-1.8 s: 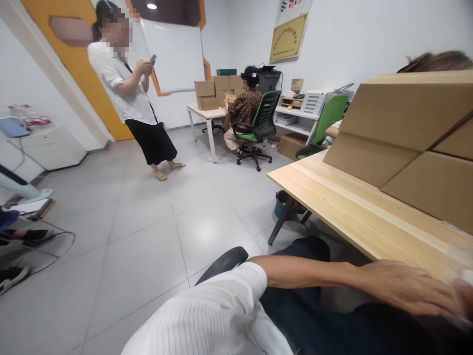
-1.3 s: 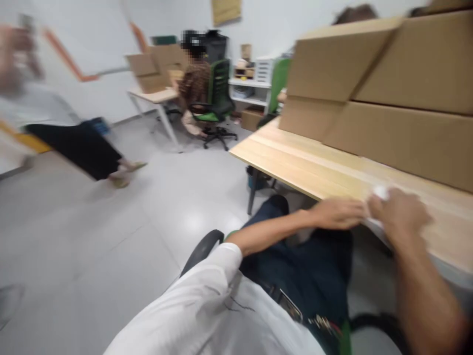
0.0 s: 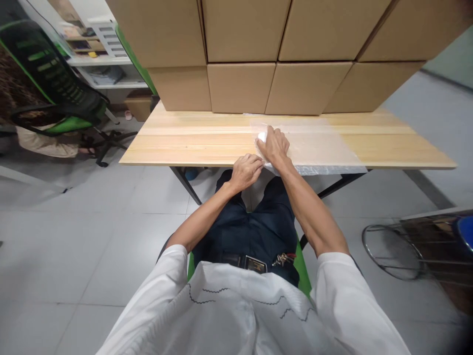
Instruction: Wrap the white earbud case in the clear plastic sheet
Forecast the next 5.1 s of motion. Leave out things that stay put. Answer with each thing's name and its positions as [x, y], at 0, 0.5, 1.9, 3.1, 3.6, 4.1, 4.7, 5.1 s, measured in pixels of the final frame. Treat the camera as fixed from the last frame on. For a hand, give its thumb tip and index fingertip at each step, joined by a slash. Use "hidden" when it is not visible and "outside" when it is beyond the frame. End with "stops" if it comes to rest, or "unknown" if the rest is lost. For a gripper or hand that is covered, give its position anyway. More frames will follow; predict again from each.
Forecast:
left hand: [261, 165]/[263, 166] [261, 166]/[263, 166] [260, 166]/[262, 166] [212, 140]/[244, 136] [230, 145]/[255, 144] [237, 153]/[239, 167] [221, 146]/[232, 169] [223, 146]/[223, 174]
right hand: [259, 139]/[266, 131] [261, 138]/[267, 133] [289, 143]/[294, 137] [341, 203]/[333, 182] [289, 205]/[287, 180] [284, 209]/[278, 192] [285, 209]/[277, 200] [287, 207]/[278, 199]

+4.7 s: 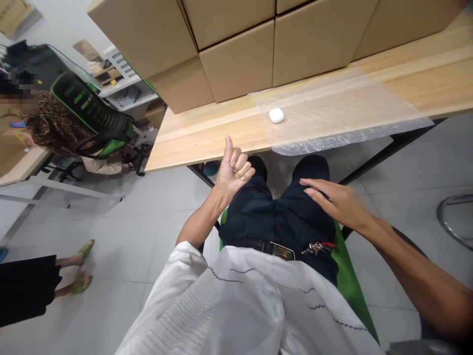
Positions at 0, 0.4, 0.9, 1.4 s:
left hand: [224, 136]/[238, 158] [225, 136]/[230, 164] [227, 141]/[233, 161] [226, 143]/[235, 158]

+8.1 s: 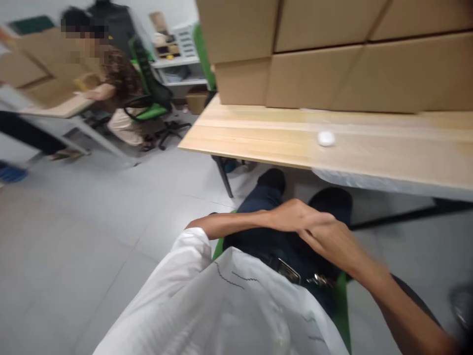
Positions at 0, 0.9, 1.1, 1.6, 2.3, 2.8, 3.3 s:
left hand: [334, 225]/[318, 230] [337, 204]/[313, 209] [335, 216]/[304, 218] [334, 239]/[300, 238] [330, 248]/[296, 240] [324, 256]/[295, 242] [328, 253]/[302, 243]
right hand: [303, 232]/[297, 235] [321, 209]/[305, 197] [315, 213]/[302, 202] [299, 223]/[290, 205] [301, 237]/[291, 237] [300, 246]/[290, 243] [304, 240]/[289, 231]

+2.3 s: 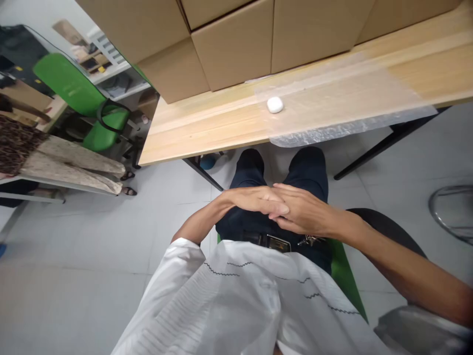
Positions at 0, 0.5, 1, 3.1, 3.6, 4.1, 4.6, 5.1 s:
left hand: [292, 215]/[268, 217] [290, 224]/[268, 219] [297, 218]/[275, 217] [303, 191]/[278, 203] unknown
right hand: [275, 211]/[267, 214] [277, 219]/[269, 220] [280, 212]/[266, 208] [275, 202]/[260, 183] [268, 211]/[258, 182] [275, 212]/[259, 201] [310, 130]/[304, 115] [264, 110]/[267, 93]

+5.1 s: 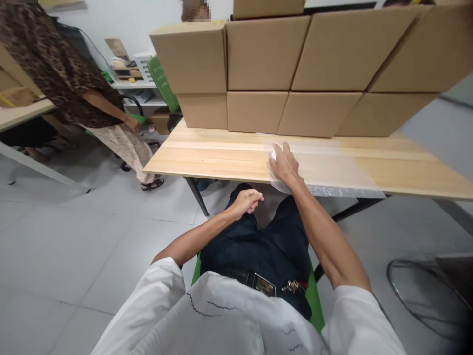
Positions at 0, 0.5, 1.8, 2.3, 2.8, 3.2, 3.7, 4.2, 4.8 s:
white earbud case: [275, 155] [271, 158] [274, 161] [278, 159] [281, 159] [281, 160] [285, 157] hidden hidden
clear plastic sheet: [319, 167] [317, 168] [316, 166] [323, 167] [324, 166] [326, 164] [331, 164] [329, 166] [322, 168]
left hand: [266, 192]/[262, 201] [267, 198]/[261, 205] [255, 183]/[257, 182] [263, 173]/[268, 165] [273, 176]/[276, 170] [273, 170]/[274, 172] [278, 165]/[285, 165] [289, 164]/[293, 161] [292, 167]/[288, 163]
right hand: [271, 158]/[274, 147] [271, 162]/[268, 155] [275, 167]/[273, 154] [278, 163]/[277, 154] [284, 160]/[282, 158] [284, 161]/[283, 158] [284, 161]/[282, 161] [290, 160]/[292, 169] [326, 147]/[305, 159]

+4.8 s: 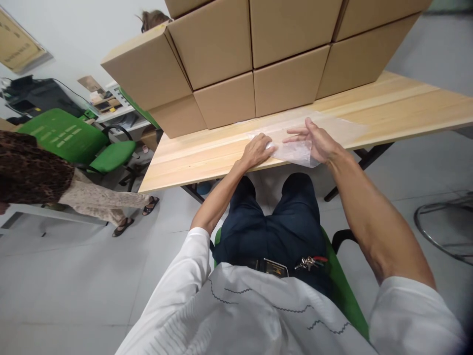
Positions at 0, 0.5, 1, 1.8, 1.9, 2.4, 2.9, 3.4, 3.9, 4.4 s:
clear plastic sheet: [303, 139] [297, 140] [296, 142] [288, 140] [291, 140] [301, 140] [299, 138] stops
left hand: [277, 147]/[272, 144] [270, 149]/[267, 147] [271, 154]/[266, 152] [269, 157]/[268, 152] [271, 156]/[273, 152] [277, 167]/[272, 140] [260, 159]/[268, 144] [256, 152]/[260, 152] [258, 148]/[259, 147] [262, 145]/[260, 144]
right hand: [299, 116]/[286, 134] [326, 131]/[319, 134] [335, 146]/[343, 137] [331, 137]/[321, 131] [334, 141]/[325, 136] [283, 153]/[275, 148] [274, 155]/[271, 156] [279, 153]/[278, 155] [279, 153]/[276, 153] [277, 150]/[276, 151]

